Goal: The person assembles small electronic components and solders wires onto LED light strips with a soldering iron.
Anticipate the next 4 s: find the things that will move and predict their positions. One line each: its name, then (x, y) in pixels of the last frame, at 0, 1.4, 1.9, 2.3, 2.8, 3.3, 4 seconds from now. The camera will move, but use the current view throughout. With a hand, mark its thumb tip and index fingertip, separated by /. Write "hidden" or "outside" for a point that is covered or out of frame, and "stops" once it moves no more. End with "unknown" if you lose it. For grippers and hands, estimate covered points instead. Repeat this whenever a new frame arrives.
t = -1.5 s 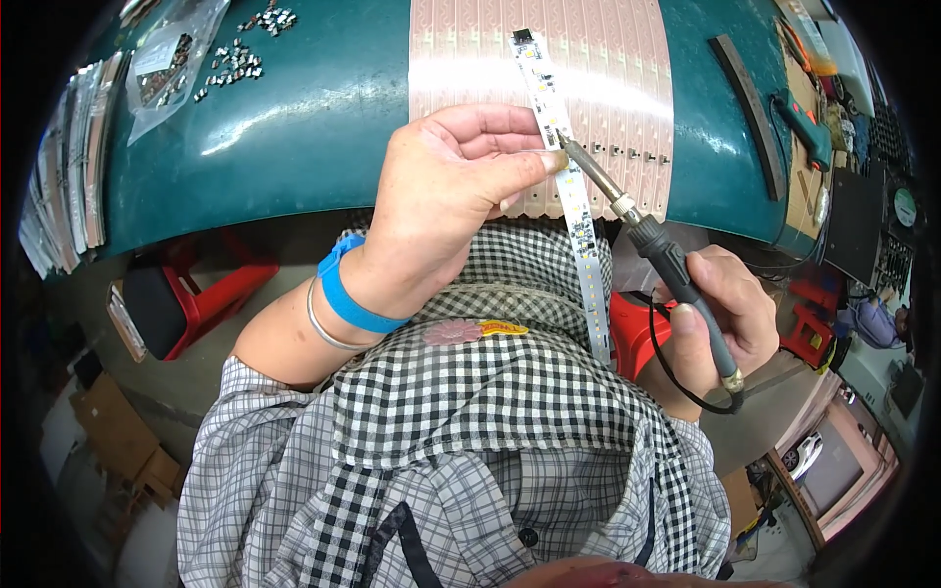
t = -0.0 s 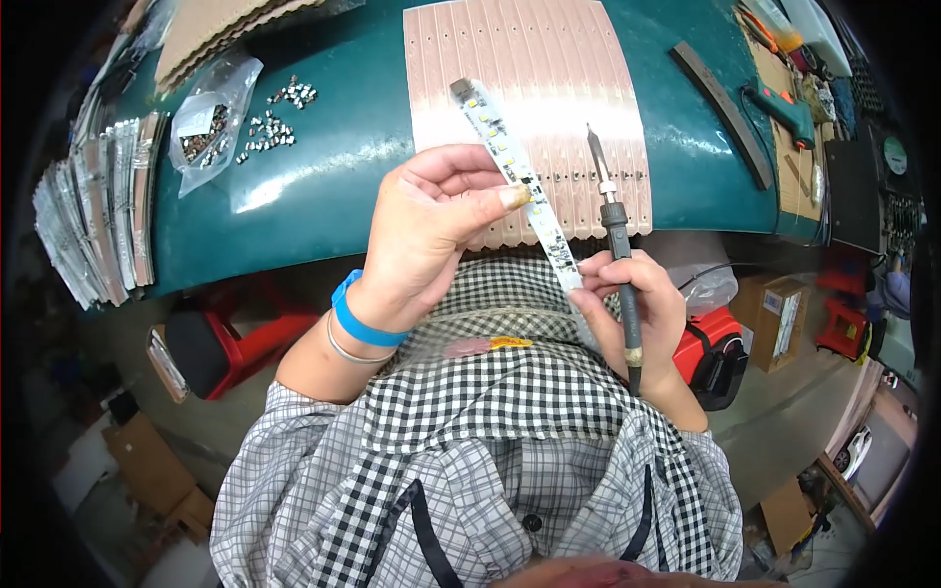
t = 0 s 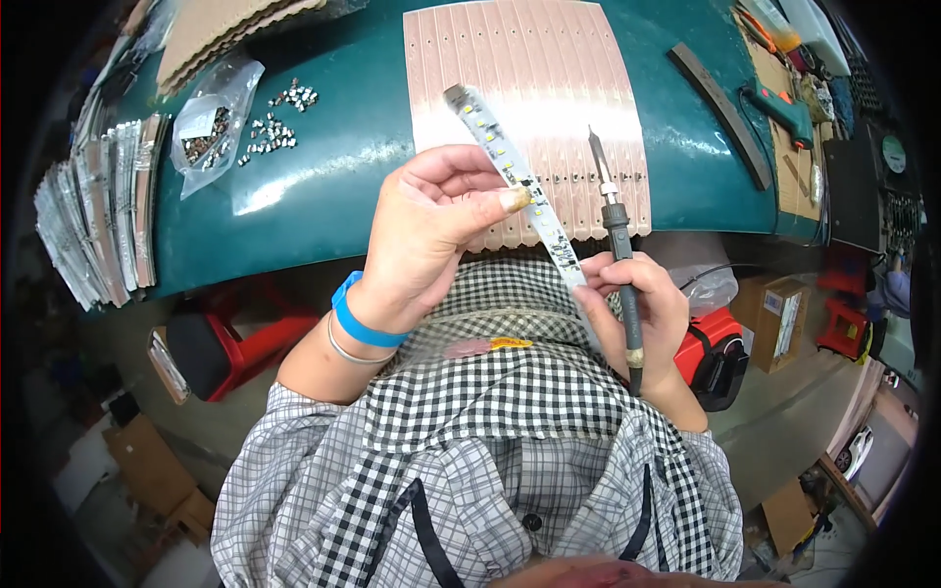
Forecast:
soldering iron: (620, 248) (761, 152) (795, 171) (852, 275) (881, 347) (818, 188) (789, 217)
single LED strip: (553, 238) (684, 210) (707, 205) (754, 216) (728, 143) (771, 243) (719, 326)
left hand: (513, 200)/(508, 163) (609, 247)/(638, 243) (574, 276)/(590, 256) (563, 245)/(581, 235) (558, 223)/(574, 211) (546, 188)/(558, 147) (554, 189)/(567, 170)
right hand: (582, 288)/(606, 270) (721, 175)/(727, 152) (732, 187)/(752, 158) (785, 204)/(833, 237) (849, 274)/(882, 346) (722, 264)/(807, 228) (638, 339)/(742, 297)

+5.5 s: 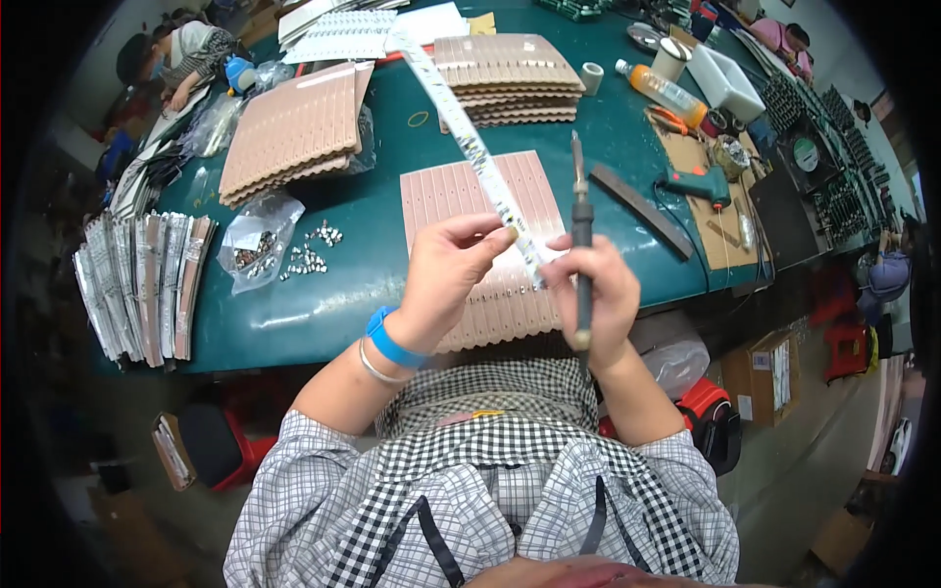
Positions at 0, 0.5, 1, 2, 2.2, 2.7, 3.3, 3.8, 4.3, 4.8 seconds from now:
soldering iron: (582, 235) (614, 54) (567, 42) (688, 277) (643, 298) (610, 293) (669, 225) (634, 204) (624, 201) (642, 199)
single LED strip: (473, 150) (565, 26) hidden hidden hidden hidden hidden hidden hidden hidden
left hand: (507, 232)/(510, 223) (335, 245)/(359, 247) (329, 255)/(351, 259) (421, 308)/(427, 286) (404, 334)/(403, 318) (421, 349)/(428, 337) (377, 308)/(355, 299) (366, 302)/(346, 295) (351, 296)/(331, 291) (348, 301)/(327, 293)
right hand: (550, 266)/(562, 256) (598, 56)/(603, 38) (572, 61)/(563, 51) (675, 300)/(677, 277) (630, 309)/(626, 299) (582, 318)/(595, 300) (628, 252)/(664, 227) (617, 245)/(623, 200) (602, 241)/(610, 205) (612, 241)/(630, 215)

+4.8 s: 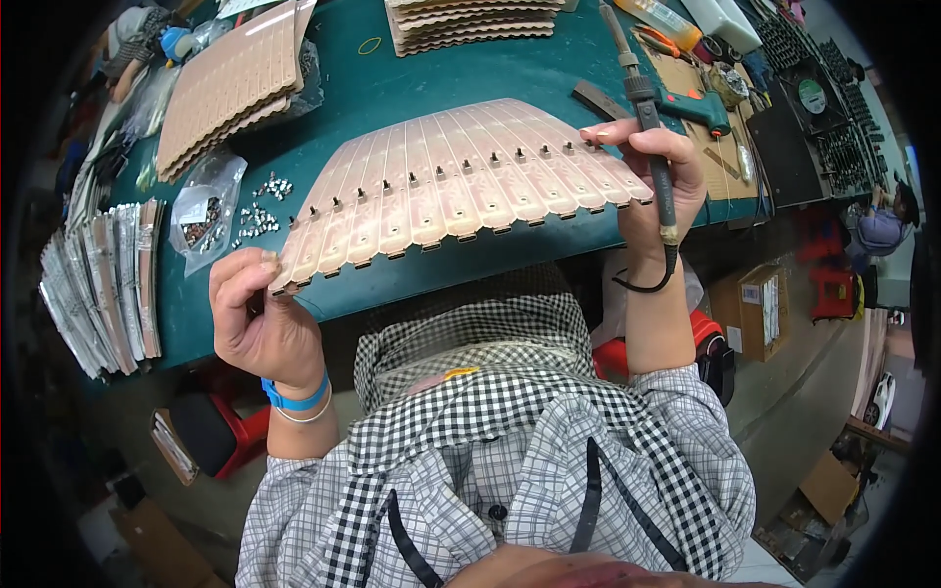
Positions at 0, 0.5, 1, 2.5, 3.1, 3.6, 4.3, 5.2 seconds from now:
soldering iron: (648, 121) (647, 123) (647, 124) (611, 94) (614, 102) (614, 97) (624, 124) (621, 125)
pink-backed panel of LED strips: (448, 169) (450, 169) (450, 172) (457, 169) (456, 171) (459, 168) (478, 156) (485, 145)
left hand: (291, 272)/(267, 265) (293, 272)/(266, 263) (291, 272)/(265, 267) (311, 229)/(296, 213) (310, 228)/(300, 217) (323, 216)/(319, 196) (323, 213)/(327, 200) (330, 219)/(319, 210)
right hand: (612, 169)/(635, 139) (611, 167)/(626, 140) (617, 192)/(625, 144) (610, 165)/(592, 124) (621, 160)/(594, 119) (628, 168)/(591, 118) (625, 148)/(600, 118) (612, 146)/(608, 111)

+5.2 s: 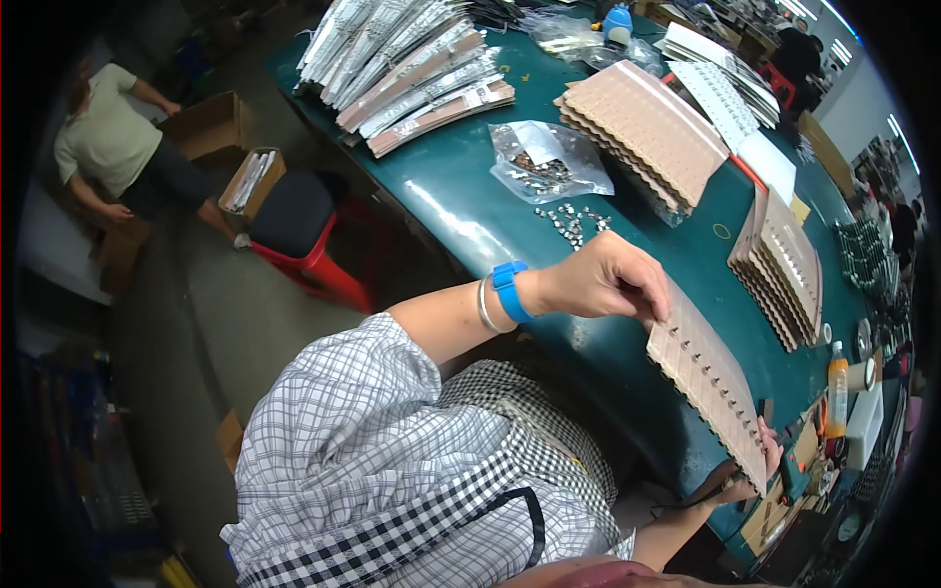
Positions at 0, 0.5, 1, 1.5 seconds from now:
soldering iron: (767, 448) (770, 463) (783, 480) (786, 466)
pink-backed panel of LED strips: (709, 375) (723, 395) (731, 402) (721, 389)
left hand: (650, 322)/(661, 316) (657, 331)/(669, 323) (659, 327)/(671, 318) (676, 327)/(683, 312)
right hand: (754, 454)/(770, 434) (761, 459)/(772, 445) (784, 468)/(793, 465) (773, 434)/(789, 445)

